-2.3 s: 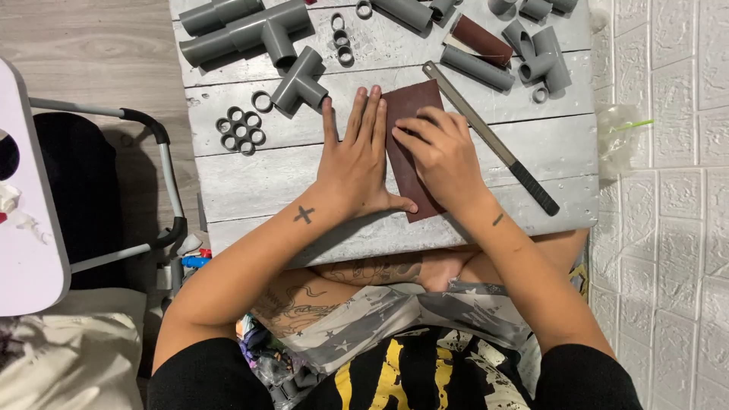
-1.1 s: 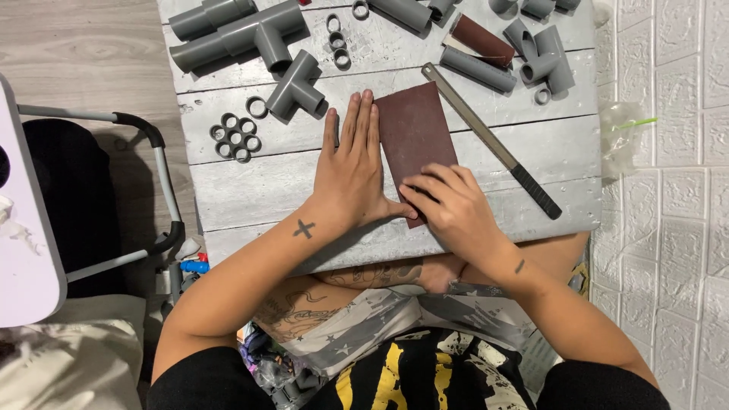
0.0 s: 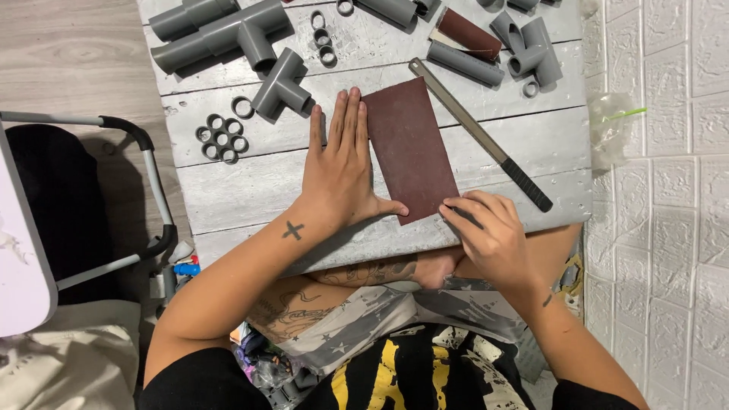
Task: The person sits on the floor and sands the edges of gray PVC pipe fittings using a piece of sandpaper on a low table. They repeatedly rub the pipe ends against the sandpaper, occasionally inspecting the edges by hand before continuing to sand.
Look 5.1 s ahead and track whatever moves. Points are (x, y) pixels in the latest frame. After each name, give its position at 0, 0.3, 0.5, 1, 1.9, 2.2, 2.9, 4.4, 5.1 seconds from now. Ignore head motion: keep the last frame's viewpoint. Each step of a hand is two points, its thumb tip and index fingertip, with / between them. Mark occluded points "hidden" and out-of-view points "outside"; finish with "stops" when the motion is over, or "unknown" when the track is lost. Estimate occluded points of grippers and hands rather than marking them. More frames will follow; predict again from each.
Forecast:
small gray PVC ring: (458, 210) (449, 184) (443, 150) (437, 158) (428, 172) hidden hidden hidden hidden
left hand: (412, 217)/(360, 106) (412, 216)/(361, 105) (413, 215)/(361, 105) (412, 216)/(361, 105) (413, 215)/(361, 104) (410, 215)/(362, 104) (402, 215)/(368, 103) (421, 229)/(427, 197) (412, 230)/(420, 201)
right hand: (452, 215)/(440, 208) (441, 195)/(437, 180) (437, 157)/(430, 147) (417, 193)/(409, 182) (421, 180)/(415, 168) (391, 129)/(385, 121) (425, 168)/(428, 159) (406, 168)/(404, 161) (387, 170)/(388, 166)

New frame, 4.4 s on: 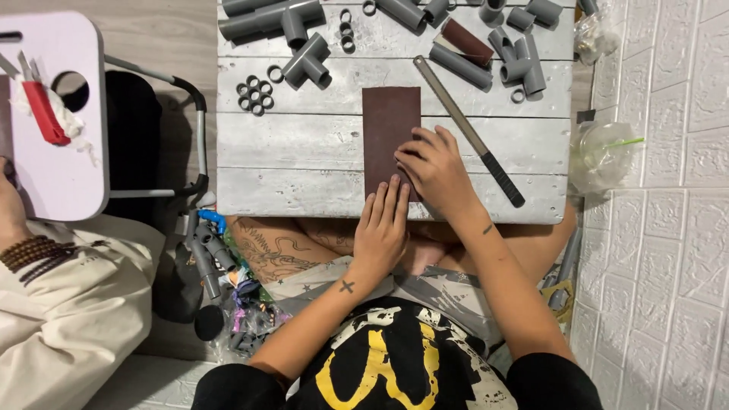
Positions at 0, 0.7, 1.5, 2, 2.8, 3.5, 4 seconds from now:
small gray PVC ring: hidden hidden (397, 203) (386, 80) (383, 46) (387, 42) (394, 42)
small curled piece of sandpaper: (466, 42) (466, 42) (466, 42) (466, 42) (455, 44) (462, 16) (429, 35)
left hand: (401, 217)/(407, 184) (393, 218)/(403, 190) (374, 199)/(365, 172) (391, 87)/(388, 69) (391, 45)/(401, 31) (395, 58)/(386, 36) (398, 55)/(396, 17)
right hand: (397, 161)/(396, 154) (380, 158)/(381, 154) (384, 231)/(406, 209) (435, 70)/(433, 65) (464, 46)/(467, 35) (472, 21)/outside (423, 36)/(416, 8)

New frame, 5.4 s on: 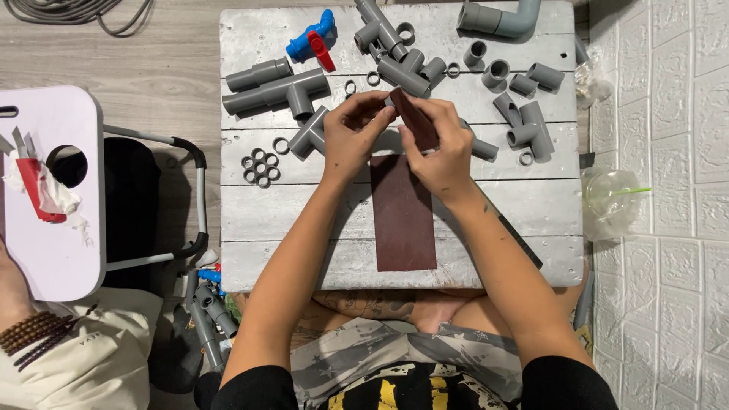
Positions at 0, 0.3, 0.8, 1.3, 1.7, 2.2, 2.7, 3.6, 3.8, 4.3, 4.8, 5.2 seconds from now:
small gray PVC ring: (390, 102) (390, 102) (396, 111) (403, 129) hidden hidden hidden hidden hidden hidden hidden hidden
small curled piece of sandpaper: (416, 120) (410, 117) (409, 111) (474, 89) (414, 109) (415, 128) (413, 130) (420, 142) (420, 141) (424, 139) (428, 132) (428, 128)
straight gray PVC pipe: (478, 148) (478, 148) (478, 148) (478, 148) (478, 148) (470, 144) (464, 106) (440, 126) (440, 125) (446, 126) (450, 125) (448, 120)
left hand: (391, 110)/(386, 94) (391, 108)/(385, 93) (399, 120)/(391, 106) (406, 139)/(410, 129) (390, 111)/(397, 84) (383, 99)/(393, 104) (380, 88)/(385, 121) (375, 94)/(405, 103) (388, 119)/(406, 104) (402, 114)/(407, 112) stops
right hand: (398, 119)/(408, 97) (410, 118)/(399, 95) (412, 115)/(400, 94) (484, 87)/(484, 77) (434, 125)/(411, 111) (470, 154)/(474, 141) (446, 113)/(455, 99) (429, 132)/(436, 115) (432, 129)/(439, 115) (429, 125)/(429, 112) (435, 119)/(435, 110) (436, 116)/(435, 107)

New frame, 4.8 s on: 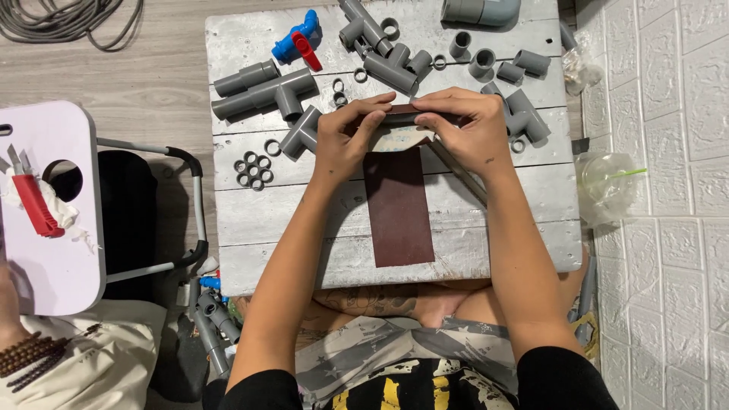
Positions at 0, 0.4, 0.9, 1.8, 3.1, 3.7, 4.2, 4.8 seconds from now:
small curled piece of sandpaper: (400, 128) (400, 124) (402, 122) (396, 104) (395, 121) (396, 117) (395, 116) (367, 124)
straight gray PVC pipe: (412, 118) (412, 114) (413, 111) (403, 101) (381, 128) (381, 122) (380, 122) (362, 143)
left hand: (380, 110)/(387, 109) (385, 113)/(389, 111) (382, 110)/(387, 101) (373, 102)/(365, 92) (384, 118)/(379, 96) (384, 113)/(382, 94) (382, 115)/(382, 95) (369, 106)/(368, 93)
right hand: (416, 114)/(416, 105) (417, 111)/(416, 102) (423, 104)/(416, 95) (412, 103)/(408, 87) (399, 130)/(392, 99) (387, 119)/(384, 100) (388, 117)/(385, 99) (372, 171)/(388, 80)

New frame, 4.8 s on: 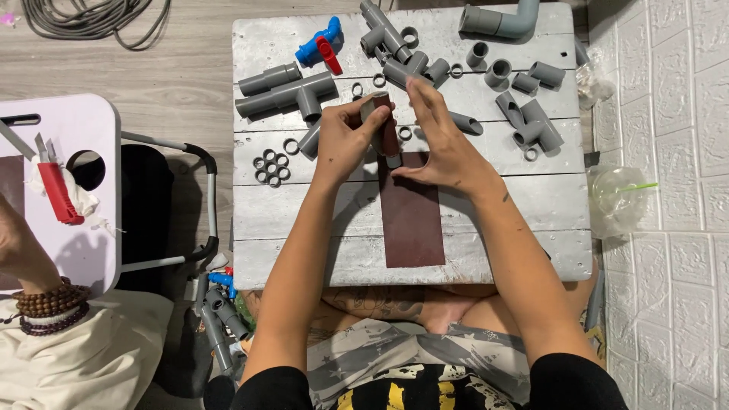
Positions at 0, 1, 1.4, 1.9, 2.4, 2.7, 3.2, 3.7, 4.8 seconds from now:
small gray PVC ring: (406, 133) hidden hidden hidden hidden hidden (398, 125) (390, 119) hidden
small curled piece of sandpaper: (384, 125) (389, 133) (395, 122) (402, 116) (405, 121) (408, 122) (440, 88) (458, 70) (467, 86)
straight gray PVC pipe: (387, 131) (392, 139) (397, 126) (400, 110) (398, 116) (408, 124) (440, 89) (461, 75) (473, 95)
gray PVC pipe with an angled cut: (460, 121) (460, 121) (460, 121) (460, 121) (460, 121) (460, 121) (460, 121) (460, 121) (452, 96)
left hand: (387, 108)/(386, 96) (393, 113)/(393, 106) (399, 119)/(399, 94) (402, 125)/(402, 87) (398, 130)/(397, 84) (396, 126)/(410, 97) (393, 129)/(394, 111) (386, 130)/(389, 110) (420, 103)/(429, 88)
right hand: (386, 172)/(406, 84) (395, 175)/(389, 99) (397, 142)/(412, 80) (415, 137)/(409, 80) (399, 134)/(415, 84) (400, 139)/(404, 117) (431, 98)/(435, 76) (454, 83)/(457, 66) (477, 84)/(483, 63)

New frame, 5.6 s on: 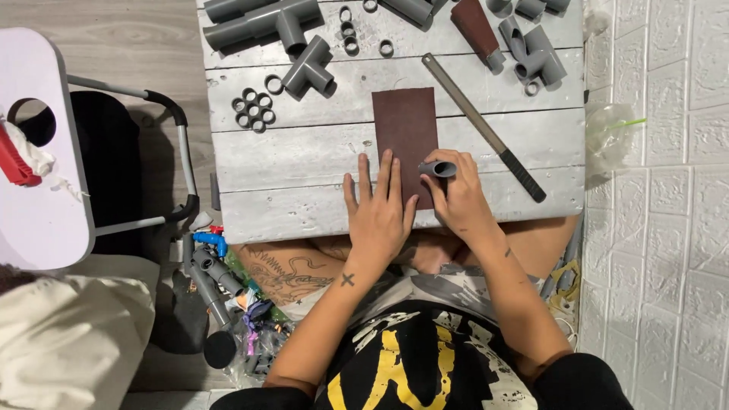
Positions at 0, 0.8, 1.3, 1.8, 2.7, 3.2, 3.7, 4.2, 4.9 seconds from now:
gray PVC pipe with an angled cut: (437, 170) (423, 152) (444, 151) (427, 142) (439, 138) stops
low white wooden table: (395, 89) (395, 89) (395, 89) (395, 89) (395, 89) (395, 89) (397, 68) (404, 34) (374, 51)
left hand: (416, 194)/(397, 160) (416, 197)/(395, 162) (416, 198)/(394, 163) (415, 198)/(395, 163) (322, 224)/(337, 150) (247, 232)/(225, 206) (265, 191)/(229, 165) (275, 165)/(226, 133) (268, 172)/(222, 144)
right hand: (419, 171)/(424, 161) (402, 155)/(414, 140) (421, 158)/(433, 143) (406, 149)/(414, 134) (535, 354)/(474, 246) (610, 202)/(639, 163) (585, 177)/(612, 136) (620, 116)/(584, 121) (639, 174)/(632, 157)

